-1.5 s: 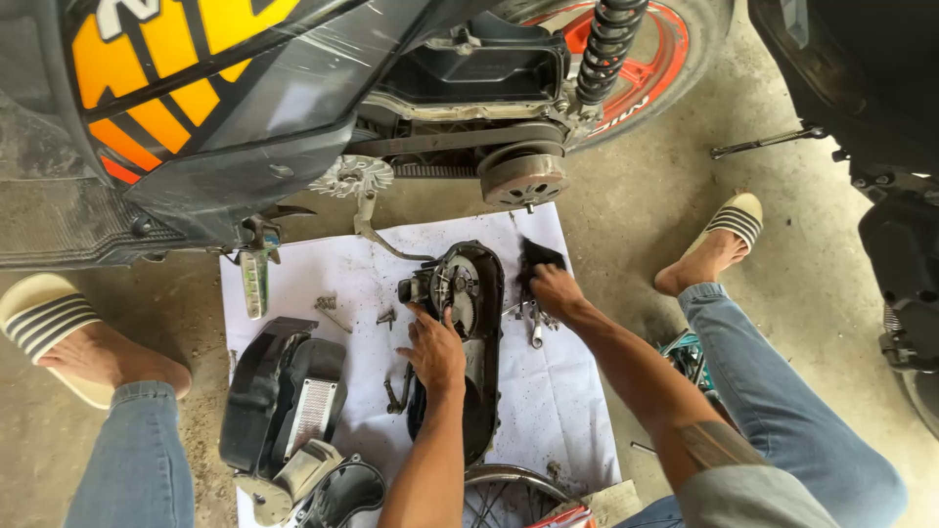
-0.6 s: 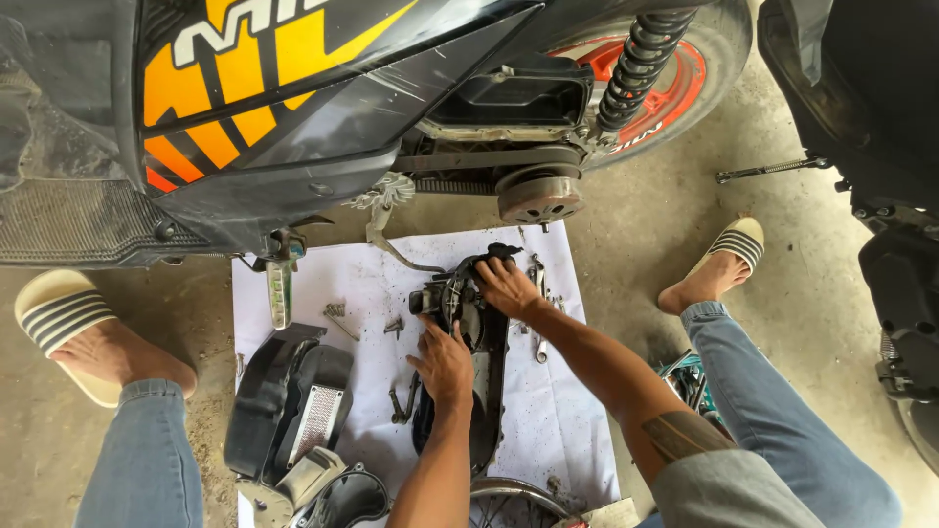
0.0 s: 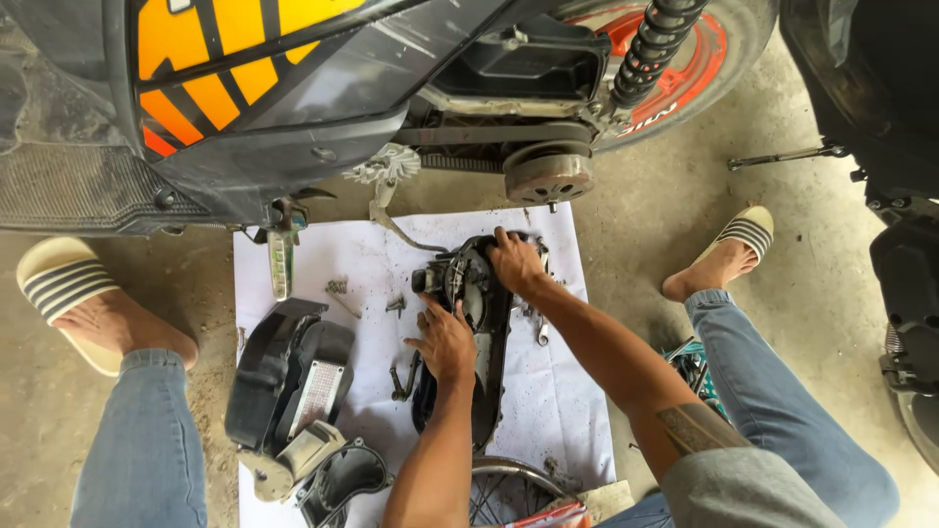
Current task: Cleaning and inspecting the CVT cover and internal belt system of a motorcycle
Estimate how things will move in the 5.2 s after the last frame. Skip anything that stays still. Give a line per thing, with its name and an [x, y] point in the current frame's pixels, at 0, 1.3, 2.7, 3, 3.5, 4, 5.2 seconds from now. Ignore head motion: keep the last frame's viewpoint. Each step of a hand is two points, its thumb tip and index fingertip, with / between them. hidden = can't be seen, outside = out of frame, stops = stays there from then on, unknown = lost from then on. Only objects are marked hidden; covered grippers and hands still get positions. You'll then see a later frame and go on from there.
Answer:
black cleaning rag: [514, 245] [507, 308] [504, 273] [527, 280] [525, 249] [519, 304] [529, 282]
right hand: [503, 257]/[498, 256] [506, 323]/[500, 305] [510, 290]/[516, 292] [502, 314]/[498, 310] [499, 284]/[505, 290] [506, 281]/[521, 279] [506, 288]/[504, 282]

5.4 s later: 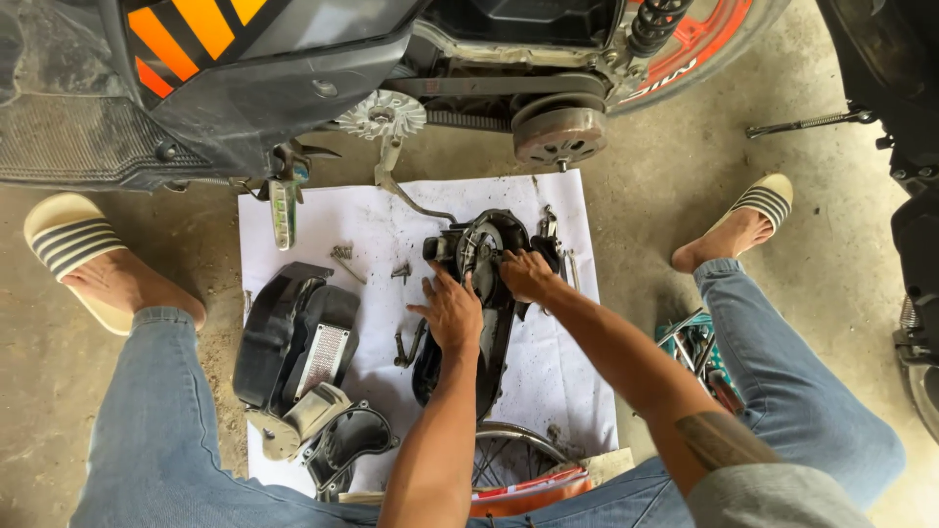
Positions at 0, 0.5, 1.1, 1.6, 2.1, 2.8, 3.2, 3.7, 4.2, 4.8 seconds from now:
black cleaning rag: [540, 257] [537, 304] [597, 276] [582, 271] [494, 273] [494, 270] [482, 265] [493, 272] [488, 270] [479, 286]
left hand: [467, 273]/[431, 261] [473, 272]/[429, 262] [595, 315]/[575, 285] [583, 259]/[577, 244] [456, 270]/[428, 236] [458, 270]/[433, 239] stops
right hand: [515, 279]/[510, 277] [525, 279]/[521, 275] [618, 230]/[604, 249] [587, 283]/[589, 239] [473, 275]/[471, 242] [503, 245]/[508, 255] [494, 264]/[479, 244] [496, 268]/[493, 257] [462, 273]/[467, 251] [485, 289]/[482, 276]

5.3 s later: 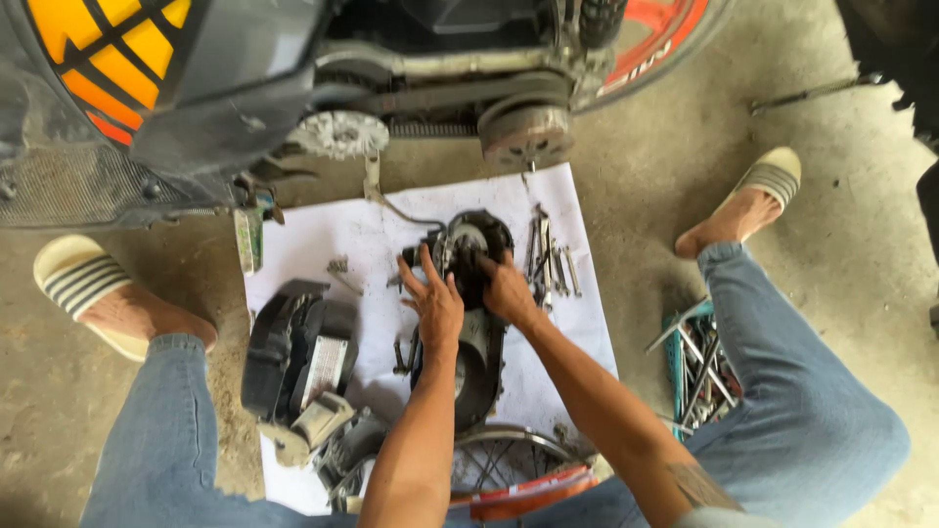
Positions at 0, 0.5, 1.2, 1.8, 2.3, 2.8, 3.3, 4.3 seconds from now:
black cleaning rag: [477, 276] [471, 278] [497, 302] [482, 306] [486, 314] [465, 312] [462, 301] [484, 294]
black oblong CVT cover: [467, 318] [466, 322] [467, 321] [464, 326] [466, 326] [463, 329] [470, 329] [447, 317]
left hand: [448, 282]/[423, 252] [443, 290]/[424, 251] [440, 289]/[422, 252] [440, 291]/[422, 255] [442, 292]/[424, 255] [440, 290]/[421, 253] [437, 280]/[425, 254] [413, 301]/[408, 299]
right hand: [489, 293]/[471, 268] [491, 297]/[472, 266] [475, 305]/[476, 271] [468, 306]/[473, 283] [479, 320]/[464, 294] [449, 305]/[447, 305] [450, 297]/[453, 295] [443, 283]/[440, 262]

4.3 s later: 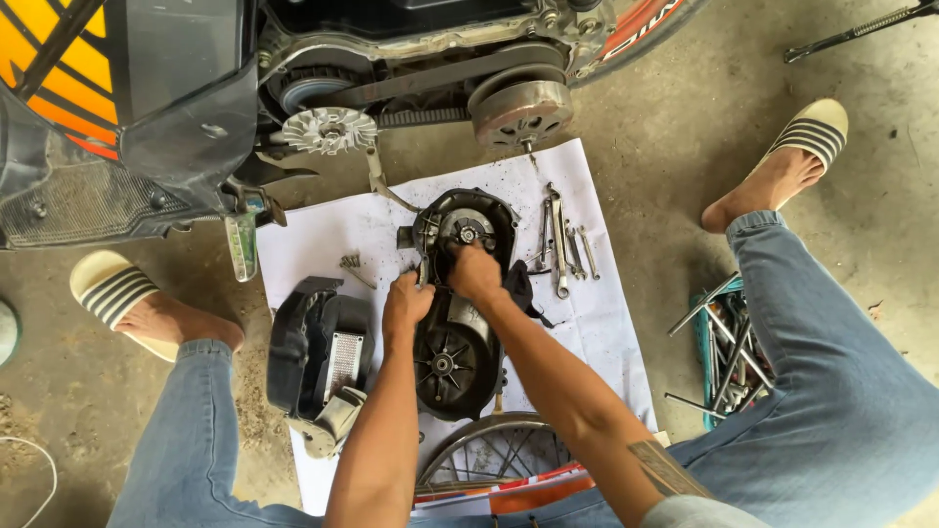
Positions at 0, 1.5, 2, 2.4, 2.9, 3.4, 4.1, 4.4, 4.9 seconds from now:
black cleaning rag: [499, 279] [478, 272] [465, 287] [459, 292] [461, 288] [488, 282] [461, 279] stops
right hand: [457, 270]/[453, 248] [460, 285]/[451, 279] [454, 289]/[445, 282] [454, 303]/[441, 277] [477, 299]/[468, 283] [461, 301]/[459, 294] [459, 303]/[462, 300] [452, 286]/[447, 281] [464, 289]/[471, 288]

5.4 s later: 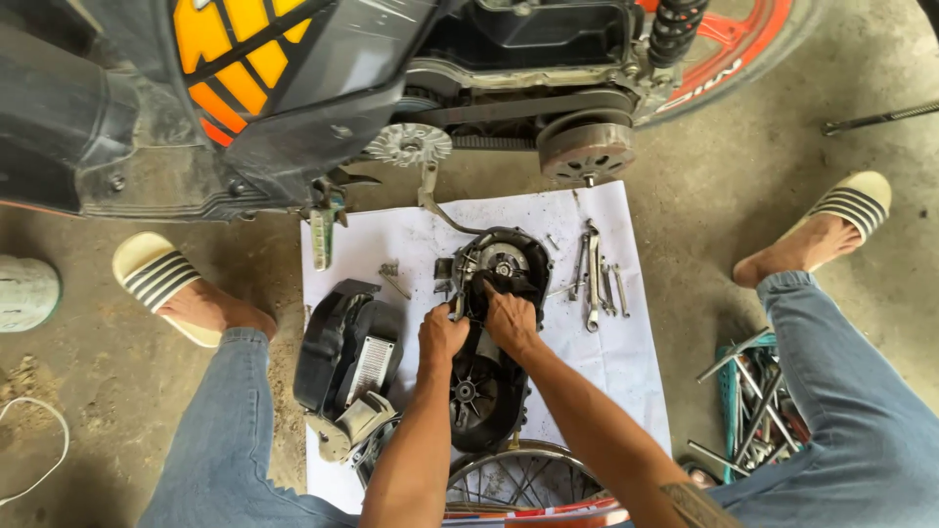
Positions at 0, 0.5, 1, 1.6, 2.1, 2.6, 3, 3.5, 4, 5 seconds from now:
black cleaning rag: [494, 295] [483, 305] [504, 307] [495, 306] [498, 307] [539, 304] [545, 310] [547, 320] [577, 287] [522, 287]
right hand: [500, 314]/[489, 286] [497, 308]/[490, 291] [488, 328]/[494, 324] [492, 312]/[499, 307] [487, 317]/[493, 329] [534, 258]/[541, 270] [505, 306]/[506, 296] [530, 278]/[541, 273] [559, 288]/[576, 272] [504, 309]/[518, 293]

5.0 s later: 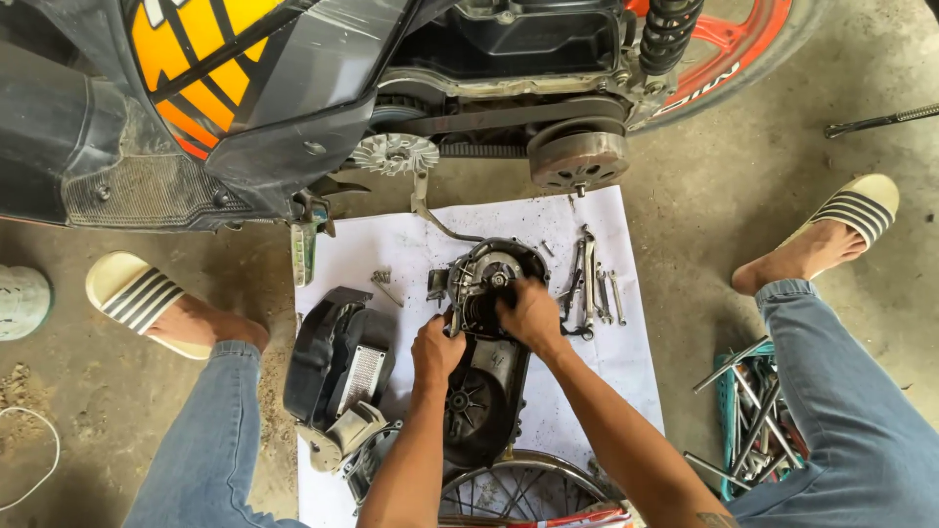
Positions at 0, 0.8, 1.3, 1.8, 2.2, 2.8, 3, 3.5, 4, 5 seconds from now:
black cleaning rag: [503, 304] [507, 294] [501, 310] [509, 305] [523, 336] [507, 329] [507, 329] [507, 329] [509, 322] [509, 318]
left hand: [458, 338]/[453, 327] [459, 335]/[455, 330] [460, 332]/[456, 330] [457, 336]/[451, 327] [454, 336]/[446, 323] [459, 336]/[450, 320] [457, 336]/[449, 323] [458, 335]/[452, 325] [469, 325]/[451, 319] [463, 291]/[436, 295]
right hand: [493, 316]/[508, 299] [500, 303]/[499, 269] [507, 316]/[512, 287] [504, 311]/[515, 276] [509, 333]/[509, 317] [476, 279]/[487, 258] [470, 173]/[469, 169] [477, 149]/[476, 150] [501, 297]/[506, 288] [508, 308]/[497, 292]

